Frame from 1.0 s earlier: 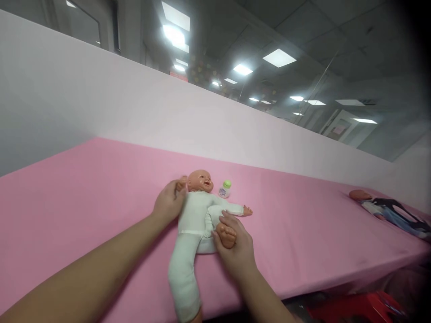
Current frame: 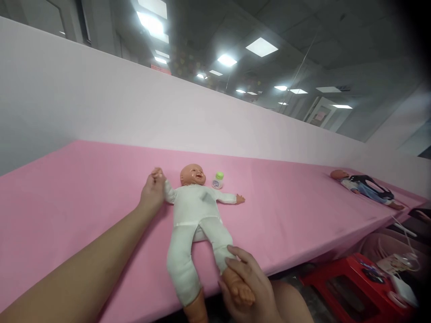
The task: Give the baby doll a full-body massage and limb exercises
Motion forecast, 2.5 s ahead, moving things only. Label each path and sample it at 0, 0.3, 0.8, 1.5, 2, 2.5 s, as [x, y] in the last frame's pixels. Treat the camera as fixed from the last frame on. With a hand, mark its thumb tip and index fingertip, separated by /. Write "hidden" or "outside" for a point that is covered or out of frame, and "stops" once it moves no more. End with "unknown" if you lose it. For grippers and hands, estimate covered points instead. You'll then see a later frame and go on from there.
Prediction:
right hand: [228, 280]/[228, 261] [221, 240]/[221, 225] [200, 212]/[197, 204] [227, 267]/[228, 251] [221, 297]/[221, 269] unknown

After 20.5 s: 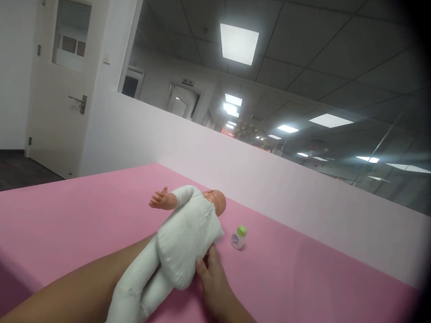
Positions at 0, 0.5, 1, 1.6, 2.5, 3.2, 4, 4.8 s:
baby doll in white bodysuit: [189, 235] [195, 234] [199, 234] [209, 233] [213, 236] [213, 233] [214, 241] [211, 243]

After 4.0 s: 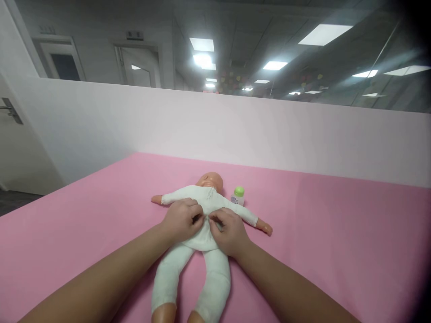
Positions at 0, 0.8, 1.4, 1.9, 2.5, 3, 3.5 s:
left hand: [202, 216]/[199, 220] [201, 215]/[207, 209] [201, 218]/[209, 200] [202, 220]/[208, 196] [202, 217]/[202, 192] [186, 203]/[185, 209] [195, 207]/[192, 187]
right hand: [213, 221]/[209, 221] [211, 221]/[207, 209] [209, 222]/[208, 204] [208, 219]/[211, 201] [208, 215]/[216, 197] [208, 216]/[219, 194] [204, 221]/[218, 188]

